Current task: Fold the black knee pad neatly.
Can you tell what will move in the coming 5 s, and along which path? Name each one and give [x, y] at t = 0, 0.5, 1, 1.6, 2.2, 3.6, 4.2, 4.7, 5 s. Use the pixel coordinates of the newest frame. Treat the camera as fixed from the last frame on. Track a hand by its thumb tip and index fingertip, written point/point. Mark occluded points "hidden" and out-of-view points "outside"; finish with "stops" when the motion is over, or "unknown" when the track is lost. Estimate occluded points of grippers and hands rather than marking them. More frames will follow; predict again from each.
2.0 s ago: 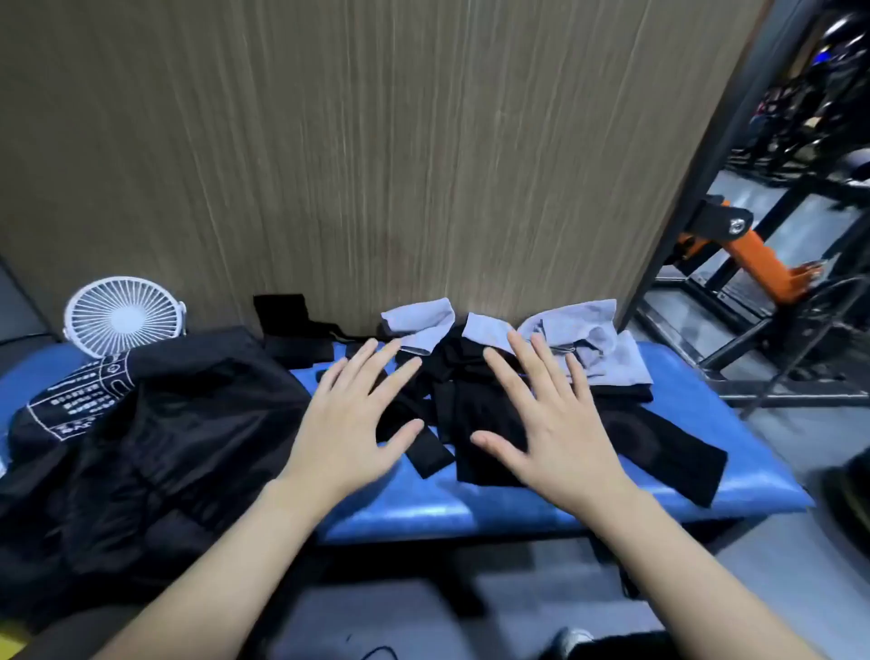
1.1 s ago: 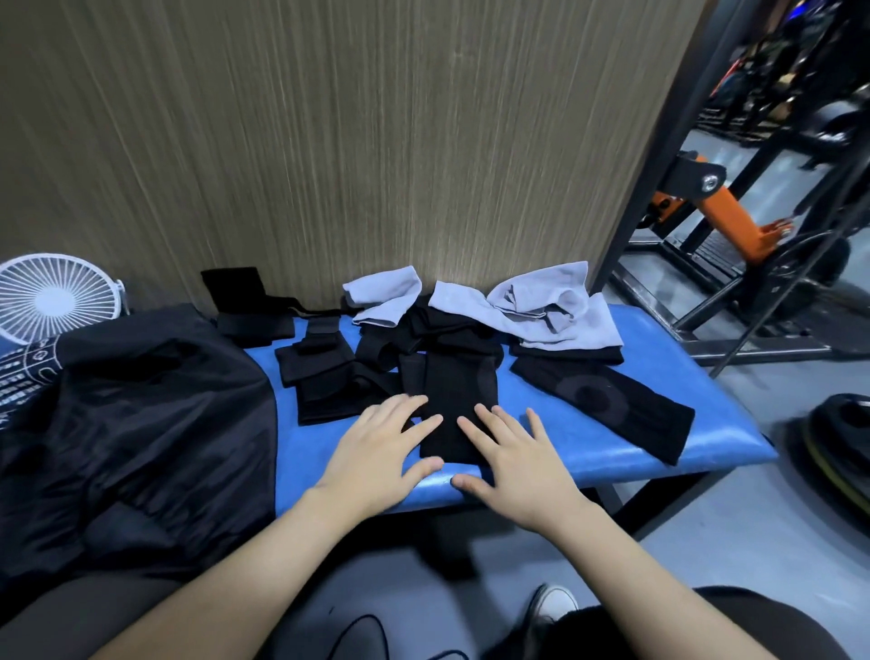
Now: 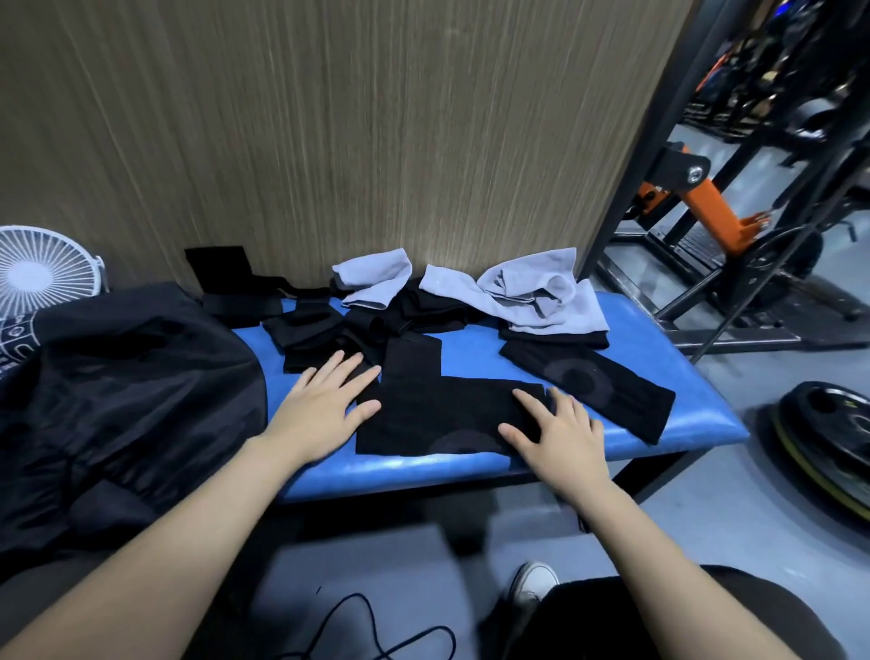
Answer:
black knee pad with grey ring: [451, 416] [460, 422] [477, 432] [413, 426] [400, 447] [363, 425] [383, 428] [330, 418] [330, 418]
left hand: [379, 400]/[377, 364] [388, 445]/[400, 409] [400, 446]/[406, 410] [395, 443]/[392, 402] [368, 415]/[393, 406] [326, 440]/[337, 389] [399, 400]/[407, 372] [522, 349]/[524, 331] [527, 345]/[526, 331]
right hand: [503, 425]/[520, 387] [519, 430]/[522, 397] [560, 432]/[545, 427] [426, 431]/[397, 391] [401, 416]/[398, 408] [382, 433]/[374, 396] [451, 433]/[449, 402] [635, 412]/[641, 386] [650, 417]/[663, 393]

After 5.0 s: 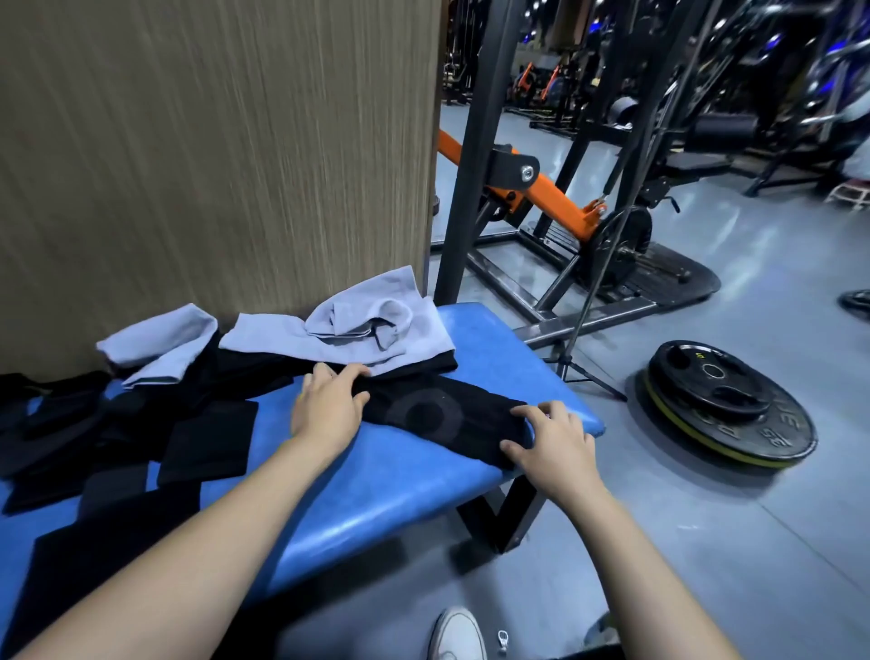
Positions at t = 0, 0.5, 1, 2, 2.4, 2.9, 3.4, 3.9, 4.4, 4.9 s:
black knee pad with grey ring: [435, 414] [410, 449] [354, 473] [380, 470] [322, 476] [316, 486] [338, 478] [327, 472] [312, 461] [291, 512]
left hand: [365, 387]/[364, 370] [326, 448]/[335, 425] [252, 485]/[266, 447] [294, 511]/[302, 469] [298, 509]/[303, 466] [295, 504]/[306, 456] [310, 498]/[306, 463] [311, 493]/[307, 451] [293, 468]/[290, 416] [274, 482]/[301, 453]
right hand: [504, 437]/[515, 407] [494, 467]/[483, 434] [428, 471]/[428, 430] [462, 453]/[436, 432] [340, 482]/[314, 422] [334, 458]/[325, 441] [369, 482]/[363, 452] [355, 482]/[340, 442] [339, 476]/[340, 432] [331, 508]/[322, 492]

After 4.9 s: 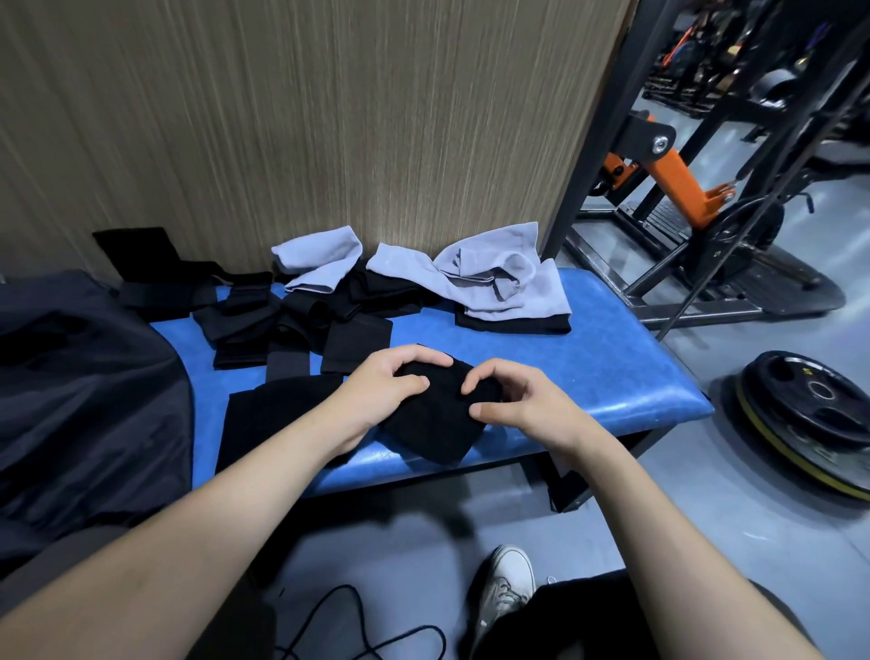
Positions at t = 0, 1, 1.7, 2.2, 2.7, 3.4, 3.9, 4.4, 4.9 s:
black knee pad with grey ring: [438, 411] [415, 386] [223, 419] [214, 437] [232, 435] [280, 401] stops
left hand: [423, 386]/[450, 366] [395, 387]/[408, 364] [245, 425]/[254, 402] [238, 425]/[244, 384] [248, 436]/[253, 375] [304, 363]/[314, 355] [342, 339]/[339, 318] [342, 319]/[340, 303] [361, 309]/[358, 282]
right hand: [473, 415]/[468, 400] [467, 391]/[450, 374] [326, 419]/[307, 377] [318, 421]/[312, 391] [319, 440]/[312, 398] [381, 398]/[378, 377] [403, 365]/[402, 337] [386, 326]/[391, 300] [377, 315]/[374, 299]

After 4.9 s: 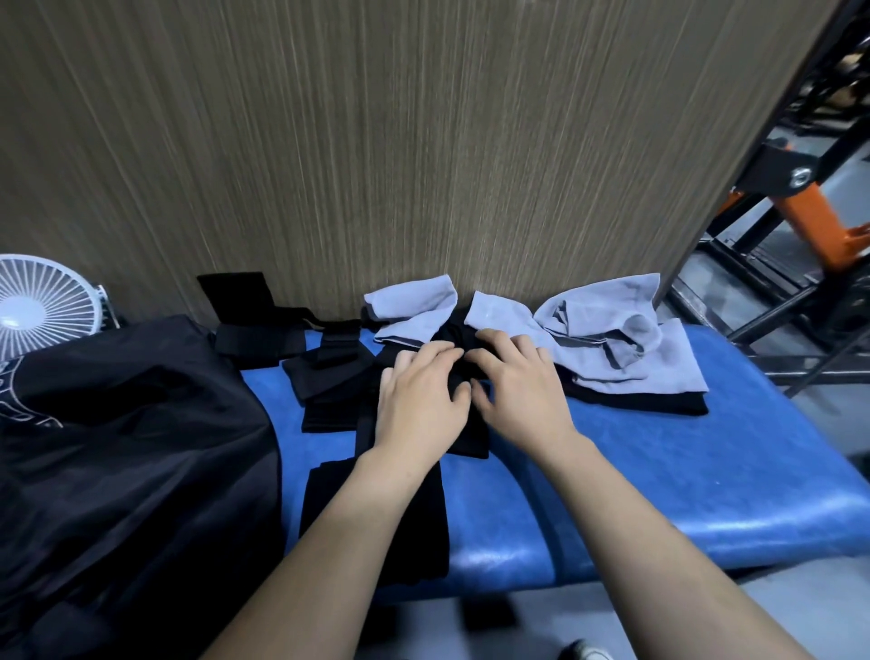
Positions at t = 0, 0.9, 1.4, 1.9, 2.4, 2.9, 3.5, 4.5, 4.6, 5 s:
black knee pad with grey ring: [465, 351] [480, 343] [473, 370] [537, 436] [593, 494] [588, 492] [593, 492] [610, 493] [625, 491] [602, 492]
left hand: [463, 378]/[460, 344] [478, 350]/[503, 338] [442, 350]/[453, 345] [489, 435]/[520, 416] [528, 491]/[537, 448] [529, 503]/[541, 456] [514, 504]/[527, 461] [536, 494]/[544, 454] [539, 494]/[543, 456] [544, 497]/[547, 455]
right hand: [477, 382]/[473, 361] [483, 389]/[511, 312] [537, 416]/[517, 367] [647, 484]/[608, 427] [666, 513]/[652, 462] [692, 533]/[663, 471] [707, 512]/[696, 472] [737, 527]/[727, 505] [756, 521]/[741, 496] [700, 490]/[686, 472]

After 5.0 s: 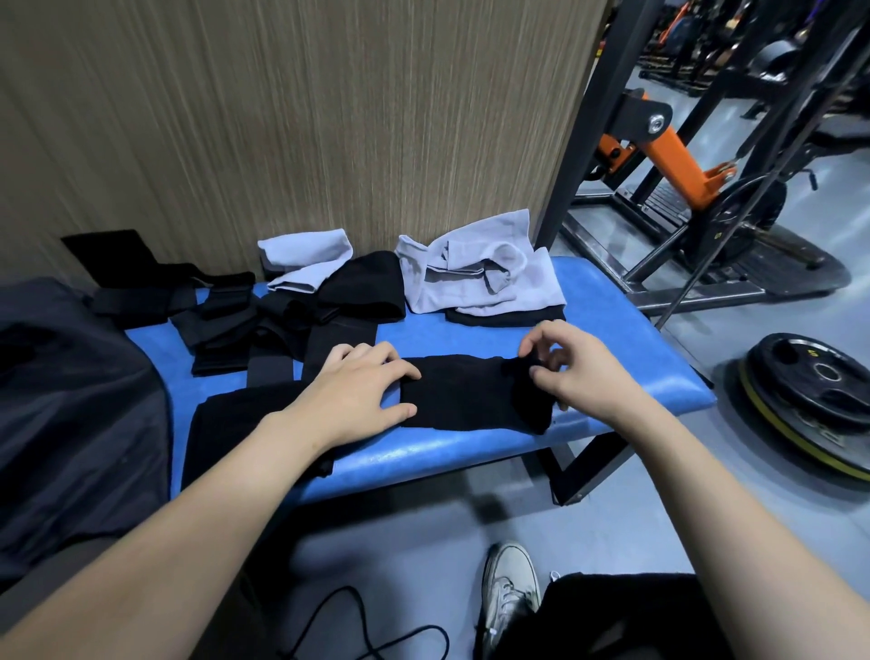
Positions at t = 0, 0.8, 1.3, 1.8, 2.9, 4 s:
black knee pad with grey ring: [476, 393] [440, 408] [444, 398] [436, 401] [442, 366] [261, 383]
left hand: [418, 398]/[423, 366] [372, 373]/[410, 358] [419, 397]/[411, 372] [423, 383]/[428, 352] [409, 361]/[423, 351] [214, 402]/[229, 369]
right hand: [540, 372]/[525, 358] [418, 370]/[421, 353] [480, 375]/[475, 348] [474, 380]/[460, 359] [472, 364]/[471, 344] [311, 387]/[292, 358]

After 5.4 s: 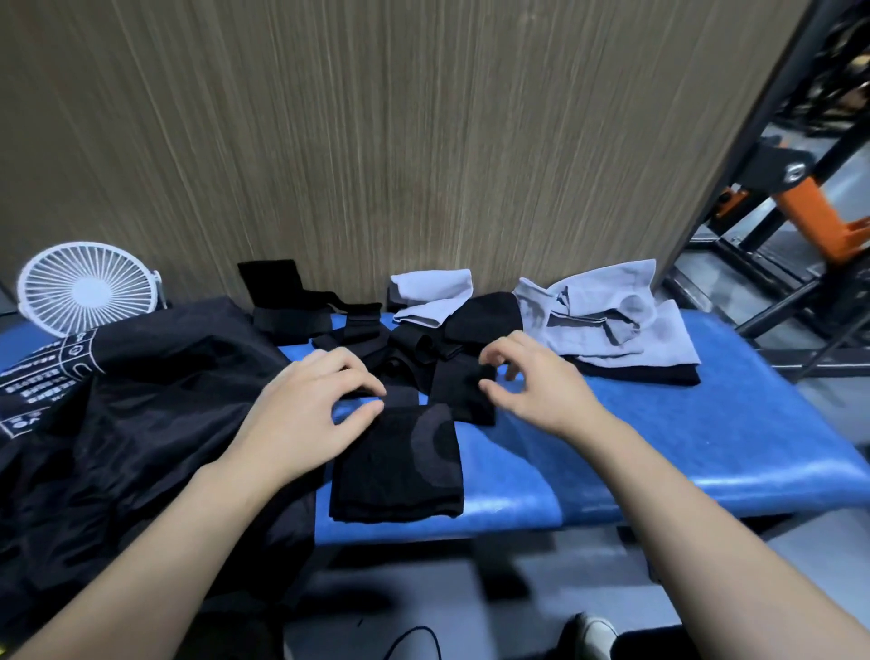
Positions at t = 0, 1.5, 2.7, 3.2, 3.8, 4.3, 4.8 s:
black knee pad: [483, 317] [565, 280] [616, 447] [606, 447] [628, 453] [606, 452] [560, 446]
left hand: [381, 404]/[383, 397] [607, 189]/[609, 205] [556, 454]/[551, 433] [541, 451]/[537, 418] [555, 447]/[556, 421] [551, 451]/[548, 424] [546, 453]/[533, 416]
right hand: [483, 383]/[484, 366] [529, 326]/[558, 305] [744, 451]/[729, 433] [712, 474]/[699, 436] [737, 473]/[733, 450] [668, 444]/[656, 431] [551, 450]/[543, 416]

